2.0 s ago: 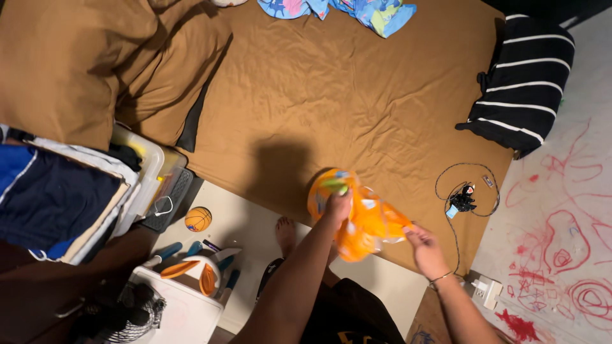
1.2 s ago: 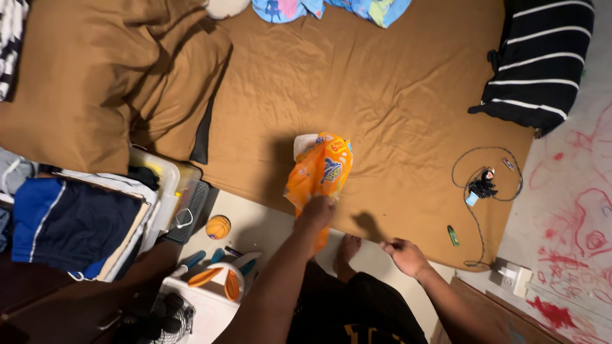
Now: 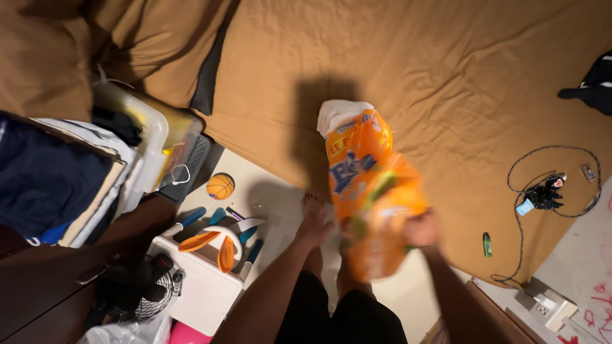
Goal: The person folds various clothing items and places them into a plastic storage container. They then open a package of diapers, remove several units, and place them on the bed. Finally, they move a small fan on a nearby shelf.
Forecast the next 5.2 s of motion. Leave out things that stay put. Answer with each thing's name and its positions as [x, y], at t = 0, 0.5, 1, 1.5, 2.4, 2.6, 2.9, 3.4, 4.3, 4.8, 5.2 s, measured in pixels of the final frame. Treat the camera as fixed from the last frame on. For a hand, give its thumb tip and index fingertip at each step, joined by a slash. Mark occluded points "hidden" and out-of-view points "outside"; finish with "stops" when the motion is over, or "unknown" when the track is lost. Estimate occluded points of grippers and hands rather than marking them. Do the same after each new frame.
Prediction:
orange plastic diaper bag: [373, 196] [412, 188] [415, 188] [439, 172] [437, 146] [447, 150] [452, 161] [462, 185] [442, 180] stops
small stack of diapers: [341, 116] [353, 132] [363, 134] [351, 144] [311, 120] stops
thick stack of diapers: hidden hidden hidden hidden [386, 148] [386, 148] [386, 148] [396, 161] [417, 164] [405, 159] [393, 167]
left hand: [334, 220]/[324, 212] [356, 167]/[328, 134] [356, 152]/[345, 126] [336, 152]/[341, 128] [303, 136]/[293, 132] [295, 140]/[285, 146] [343, 166]/[338, 167] [364, 164]/[353, 155] [387, 173]/[382, 161] [372, 163]/[372, 167] [372, 182]/[368, 172]
right hand: [405, 215]/[411, 213] [475, 219]/[478, 218] [480, 227]/[480, 225] [536, 185]/[526, 174] [388, 175]/[387, 153] [394, 170]/[389, 162] [425, 188]/[426, 180] [418, 184]/[424, 181] [410, 179]/[407, 171] [400, 181]/[392, 171] [387, 182]/[383, 179]

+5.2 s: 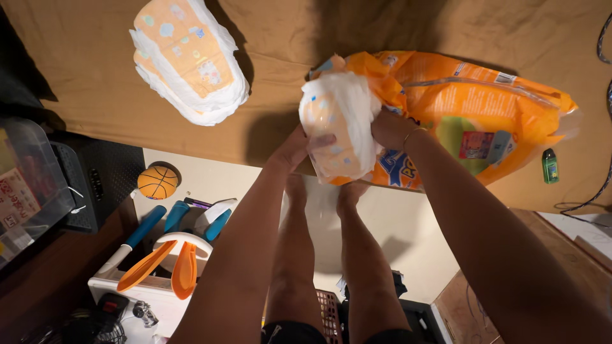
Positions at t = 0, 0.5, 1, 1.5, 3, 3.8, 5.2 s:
orange plastic diaper bag: [459, 119] [459, 119] [459, 119] [459, 119] [465, 153] [509, 342] hidden
thick stack of diapers: [339, 124] [340, 121] [343, 116] [332, 117] [308, 36] [312, 44] [312, 44]
left hand: [332, 139]/[329, 116] [350, 133]/[303, 85] [369, 170]/[343, 151] [312, 102]/[305, 103] [359, 164]/[367, 155] [403, 232]/[404, 201] outside
right hand: [363, 122]/[359, 116] [345, 129]/[355, 96] [355, 122]/[351, 105] [332, 123]/[338, 97] [333, 62]/[342, 51] [461, 280]/[491, 228] outside

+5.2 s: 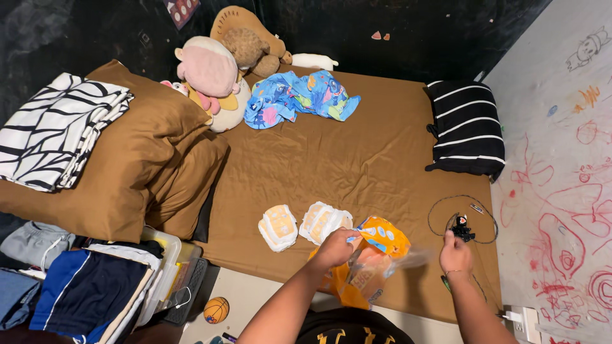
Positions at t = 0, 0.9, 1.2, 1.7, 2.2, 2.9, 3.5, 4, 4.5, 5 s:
orange plastic diaper bag: [368, 263] [359, 252] [350, 242] [346, 245] [327, 260] [338, 320] outside outside outside outside
left hand: [349, 246]/[359, 235] [331, 231]/[338, 220] [290, 226]/[290, 216] [288, 237]/[282, 229] [261, 286]/[258, 273] outside outside outside outside outside
right hand: [443, 232]/[445, 238] [403, 237]/[403, 231] [412, 236]/[418, 227] [410, 257]/[417, 252] [391, 245]/[399, 239] [404, 300]/[392, 302] [338, 301]/[336, 299] outside outside/[301, 334] [295, 317]/[298, 314]

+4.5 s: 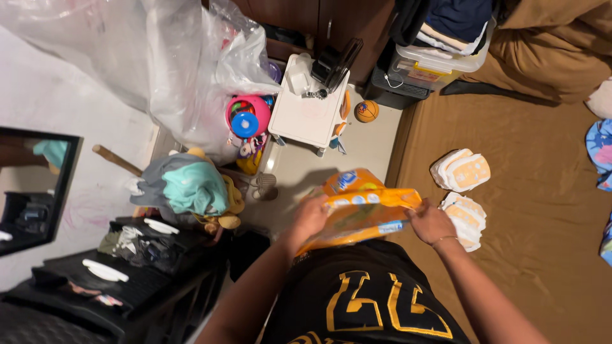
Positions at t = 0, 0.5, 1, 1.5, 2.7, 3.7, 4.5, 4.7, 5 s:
orange plastic diaper bag: [356, 210] [388, 206] [373, 214] [324, 234] outside outside outside outside outside
left hand: [327, 207]/[327, 198] [351, 196]/[349, 188] [329, 214]/[327, 213] [293, 254]/[283, 248] outside/[167, 343] outside outside outside outside
right hand: [406, 210]/[420, 205] [436, 201]/[436, 203] [421, 192]/[428, 201] [327, 226]/[313, 211] [161, 320]/[165, 311] outside outside outside outside

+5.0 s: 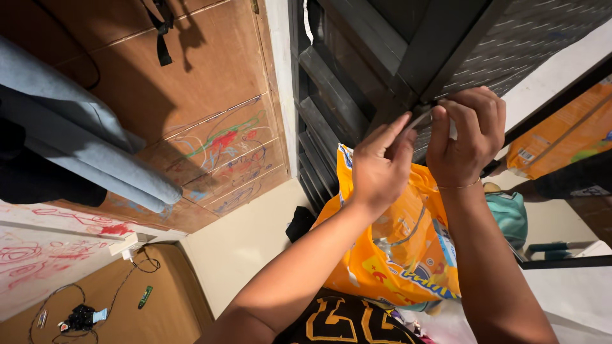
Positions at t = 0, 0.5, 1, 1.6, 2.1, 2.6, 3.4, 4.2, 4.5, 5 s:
orange plastic diaper bag: [397, 234] [411, 240] [403, 253] [413, 264] [416, 256] [395, 246] [363, 218] [364, 204] [357, 214] [358, 221]
left hand: [413, 135]/[412, 116] [409, 125]/[409, 117] [408, 120]/[408, 118] [410, 129]/[412, 118] [410, 108]/[410, 114] [400, 123]/[397, 138] [393, 142]/[401, 106] [348, 189]/[334, 130] [327, 195]/[319, 162] [363, 162]/[352, 125]
right hand: [435, 102]/[442, 108] [440, 102]/[446, 107] [444, 101]/[449, 108] [450, 107]/[448, 109] [447, 101]/[453, 105] [451, 103]/[460, 103] [427, 139]/[430, 120] [405, 190]/[432, 157] [394, 196]/[401, 174] [406, 170]/[439, 145]

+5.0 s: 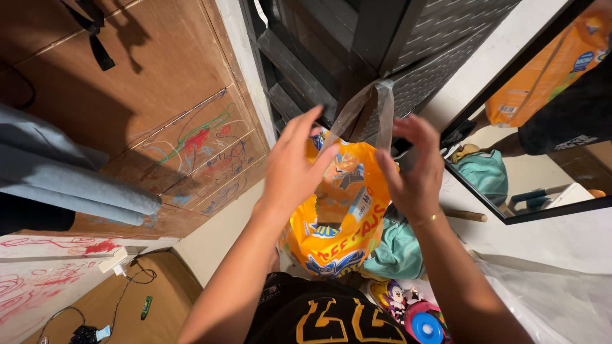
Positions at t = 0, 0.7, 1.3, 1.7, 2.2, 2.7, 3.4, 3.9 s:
orange plastic diaper bag: [337, 210] [312, 231] [284, 239] [306, 236] [311, 233] [311, 215] [317, 187] [355, 205]
left hand: [334, 149]/[318, 112] [305, 163]/[307, 163] [298, 208]/[297, 211] [329, 225]/[326, 225] [323, 205]/[319, 210] [333, 179]/[329, 180] [374, 108]/[369, 104] [383, 123]/[379, 117]
right hand: [379, 151]/[409, 121] [334, 159]/[330, 152] [319, 224]/[318, 222] [347, 238]/[346, 232] [340, 224]/[342, 214] [353, 191]/[355, 188] [408, 105]/[410, 105] [415, 95]/[415, 91]

